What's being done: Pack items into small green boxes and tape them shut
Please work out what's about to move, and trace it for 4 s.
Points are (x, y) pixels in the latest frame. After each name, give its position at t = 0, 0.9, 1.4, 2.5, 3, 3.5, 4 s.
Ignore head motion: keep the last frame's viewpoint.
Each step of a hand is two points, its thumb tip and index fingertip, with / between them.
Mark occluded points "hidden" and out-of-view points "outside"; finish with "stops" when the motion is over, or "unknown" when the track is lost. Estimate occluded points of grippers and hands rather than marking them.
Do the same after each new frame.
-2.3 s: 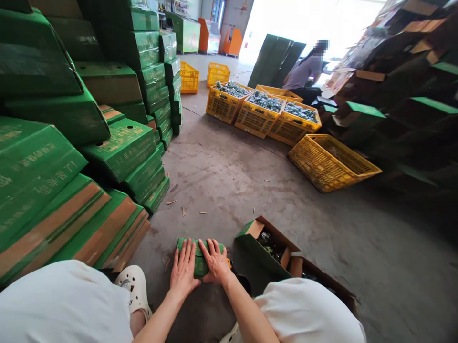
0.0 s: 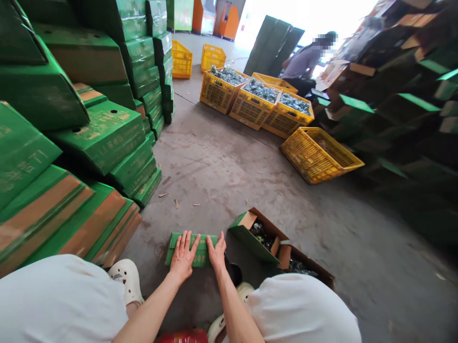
orange tape dispenser: (230, 268) (227, 270) (226, 271) (178, 268) (160, 289) (156, 291) (167, 284)
left hand: (187, 263)/(198, 235) (188, 265)/(199, 237) (188, 265)/(199, 237) (188, 270)/(196, 245) (180, 237)/(183, 240) stops
right hand: (212, 236)/(221, 230) (203, 274)/(203, 236) (224, 259)/(229, 260) (195, 248)/(204, 250) stops

